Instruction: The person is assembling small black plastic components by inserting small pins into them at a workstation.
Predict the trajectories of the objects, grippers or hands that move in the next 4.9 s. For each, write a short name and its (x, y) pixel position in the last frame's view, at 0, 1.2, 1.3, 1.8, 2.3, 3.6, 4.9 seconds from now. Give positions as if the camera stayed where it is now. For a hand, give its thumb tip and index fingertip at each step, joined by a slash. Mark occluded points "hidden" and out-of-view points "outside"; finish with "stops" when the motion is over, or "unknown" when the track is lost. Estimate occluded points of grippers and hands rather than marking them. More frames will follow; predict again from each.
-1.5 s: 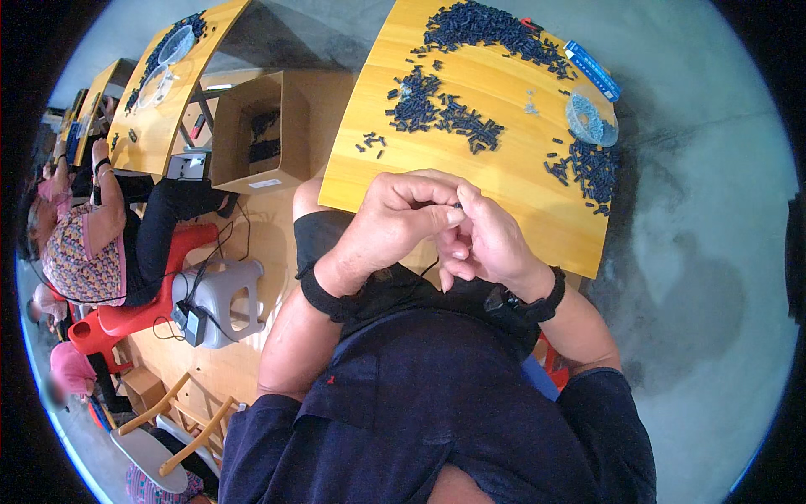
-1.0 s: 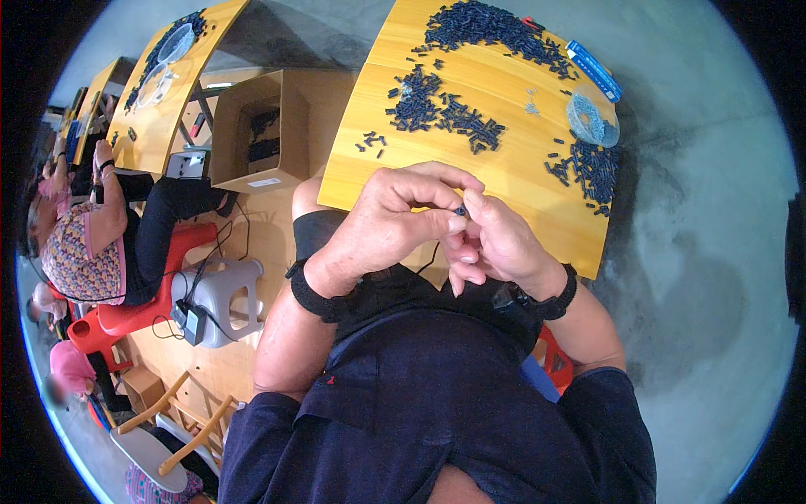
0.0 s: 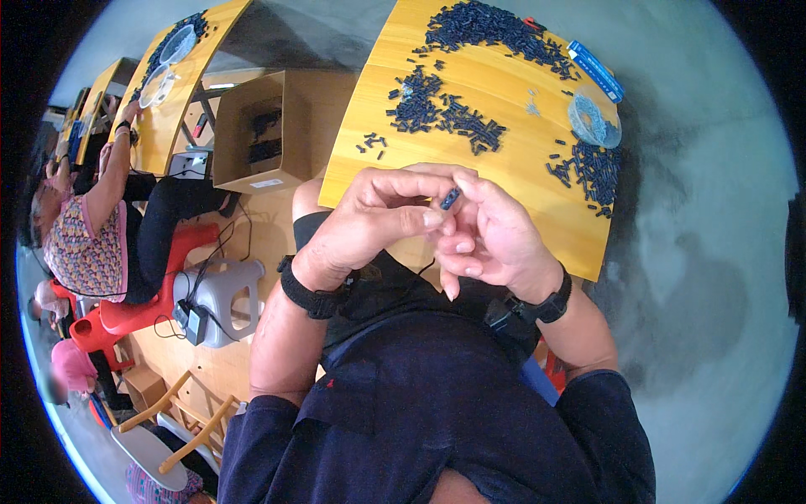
small black plastic component: (450, 198) (450, 218) (449, 216) (445, 205) (498, 185) hidden hidden
left hand: (443, 215)/(461, 201) (446, 225)/(466, 213) (440, 219)/(457, 211) (438, 216)/(452, 210) (422, 211)/(421, 196) (423, 193)/(425, 190) (436, 206)/(433, 210)
right hand: (466, 170)/(452, 220) (450, 190)/(453, 243) (445, 190)/(444, 238) (459, 175)/(445, 235) (486, 187)/(499, 189) (485, 158)/(488, 155) (510, 151)/(507, 150)

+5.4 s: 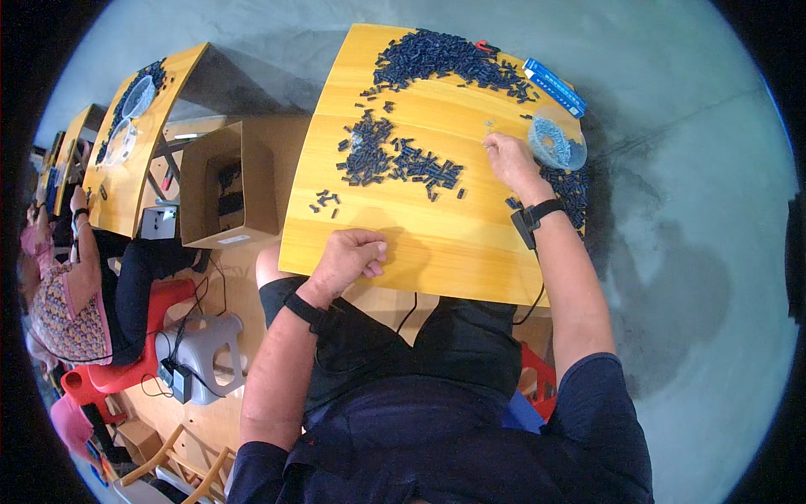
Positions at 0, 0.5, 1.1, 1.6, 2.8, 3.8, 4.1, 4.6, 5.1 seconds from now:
small black plastic component: hidden hidden hidden (428, 244) (423, 255) (416, 264) (408, 271) (412, 271) (411, 278)
small pale blue pin: hidden hidden (445, 202) (434, 239) (425, 257) (416, 264) (409, 271) hidden hidden
left hand: (382, 246)/(385, 247) (380, 244)/(382, 244) (416, 241)/(421, 232) (422, 252)/(431, 241) (417, 264)/(428, 261) (410, 275)/(418, 266) (406, 278)/(414, 269) (408, 278)/(415, 275) (410, 283)/(416, 280)
right hand: (494, 148)/(491, 144) (491, 149)/(494, 150) (459, 198)/(448, 199) (446, 230)/(435, 230) (431, 260)/(425, 256) (424, 265)/(420, 263) (420, 267)/(413, 265) (425, 270)/(419, 263) (423, 283)/(420, 280)

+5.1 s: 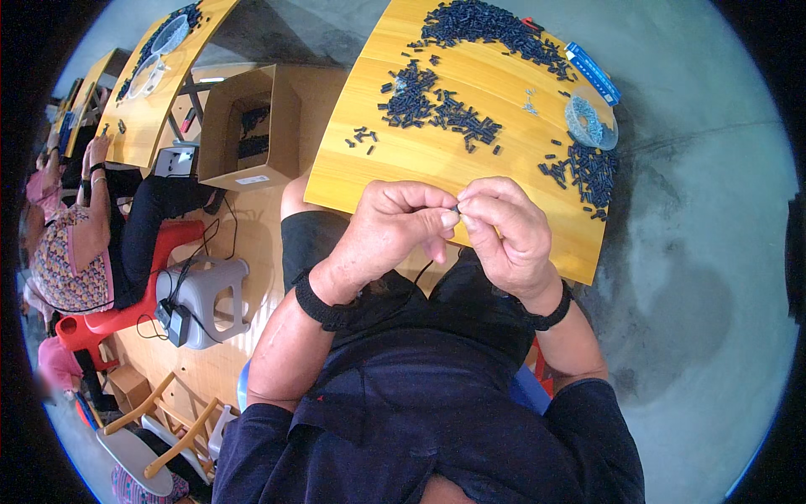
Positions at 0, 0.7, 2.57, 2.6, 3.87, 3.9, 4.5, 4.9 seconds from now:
small black plastic component: (456, 208) (452, 211) (429, 203) (430, 202) (428, 203) (428, 203) (431, 201) (434, 207)
left hand: (453, 214)/(458, 213) (450, 215)/(457, 215) (435, 215)/(431, 205) (436, 214)/(432, 205) (438, 215)/(431, 207) stops
right hand: (469, 214)/(467, 208) (461, 221)/(460, 212) (480, 160)/(486, 161) (481, 162)/(486, 162) (443, 197)/(438, 193) (443, 197)/(438, 193) stops

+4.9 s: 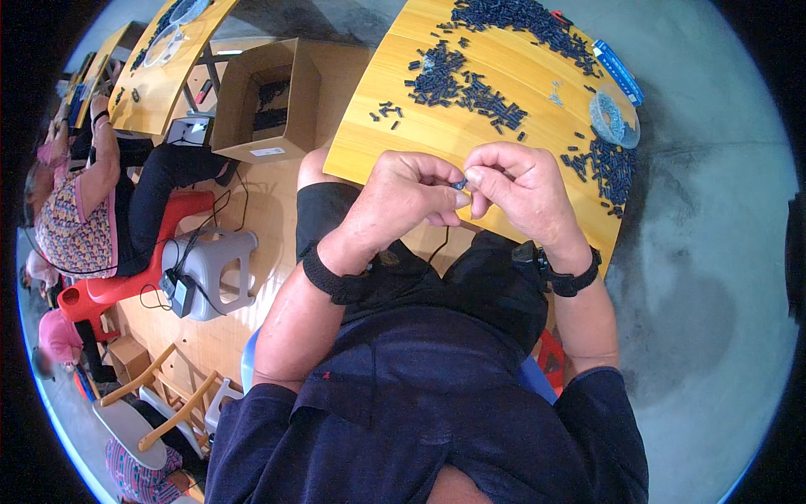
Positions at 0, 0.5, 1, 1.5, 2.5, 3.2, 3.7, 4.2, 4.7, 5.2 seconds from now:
small pale blue pin: (466, 181) (464, 177) (460, 170) (459, 165) (455, 172) hidden hidden hidden hidden hidden
left hand: (464, 192)/(461, 188) (463, 188)/(465, 187) (453, 185)/(454, 176) (449, 176)/(456, 177) (451, 185)/(457, 182) (458, 194)/(464, 180) (453, 192)/(467, 180) (463, 192)/(467, 186) (477, 209)/(479, 208) (472, 207)/(478, 198)
right hand: (474, 171)/(470, 176) (474, 171)/(472, 179) (468, 163)/(467, 171) (463, 155)/(460, 166) (463, 158)/(457, 169) (475, 166)/(459, 172) (473, 168)/(463, 172) (479, 166)/(462, 187) (480, 167)/(468, 211) (473, 165)/(468, 216)

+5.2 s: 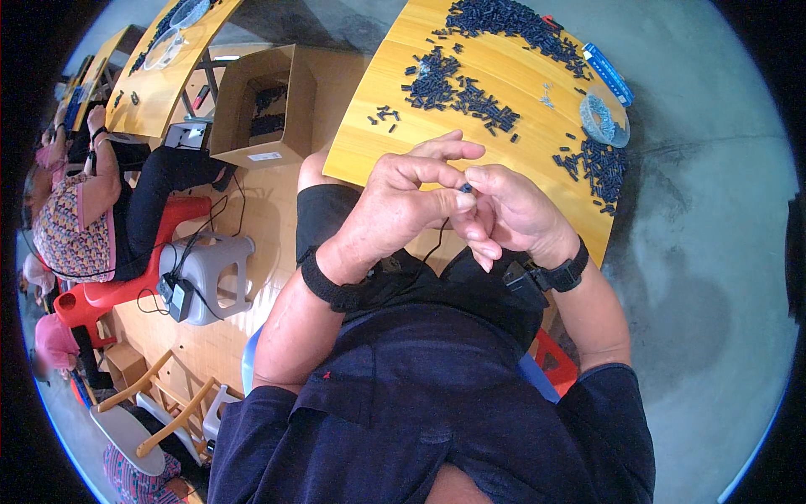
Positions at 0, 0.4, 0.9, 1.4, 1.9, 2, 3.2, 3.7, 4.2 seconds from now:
small black plastic component: (466, 188) (467, 185) (458, 188) (466, 181) hidden hidden (535, 170) hidden hidden
left hand: (469, 202)/(475, 194) (469, 197)/(479, 184) (465, 197)/(469, 191) (468, 188)/(470, 191) (460, 200)/(474, 188) (457, 197)/(468, 187) (433, 176)/(432, 170) (423, 162)/(425, 166) (421, 155)/(424, 163)
right hand: (469, 163)/(465, 211) (468, 163)/(473, 212) (459, 168)/(455, 205) (480, 147)/(465, 207) (453, 160)/(454, 204) (454, 158)/(451, 202) (529, 171)/(534, 174) (502, 135)/(503, 128) (486, 129)/(488, 126)

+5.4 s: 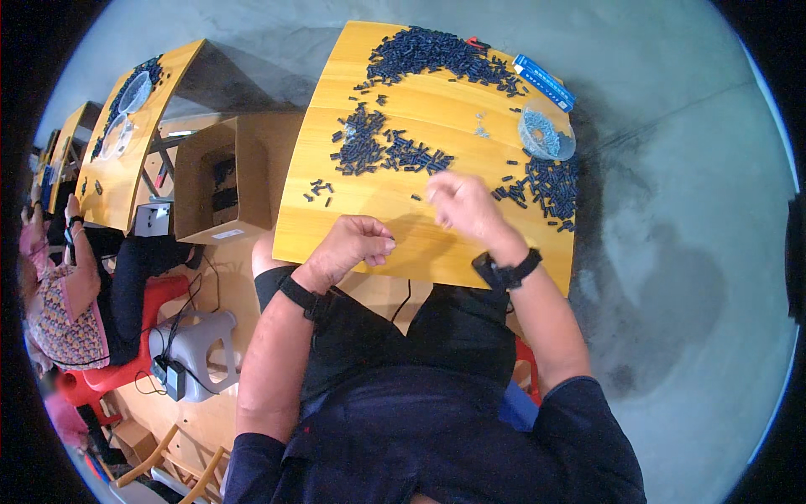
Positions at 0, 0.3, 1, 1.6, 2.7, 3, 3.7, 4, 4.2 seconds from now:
small black plastic component: (392, 241) (386, 236) (375, 227) (371, 226) (395, 237) (391, 233) (392, 230) (397, 239) (400, 245)
small pale blue pin: hidden hidden (480, 136) (482, 152) (426, 212) (424, 214) (412, 228) (408, 239) (408, 244)
left hand: (391, 243)/(390, 242) (386, 238)/(387, 235) (376, 232)/(378, 232) (372, 230)/(374, 228) (396, 246)/(395, 240) (393, 241)/(392, 238) (392, 238)/(394, 229) (393, 250)/(397, 235) (398, 257)/(404, 244)
right hand: (433, 191)/(428, 198) (494, 142)/(493, 146) (489, 143)/(491, 145) (483, 150)/(482, 150) (437, 221)/(439, 213) (427, 217)/(431, 216) (424, 224)/(413, 224) (419, 238)/(412, 238) (421, 243)/(412, 246)

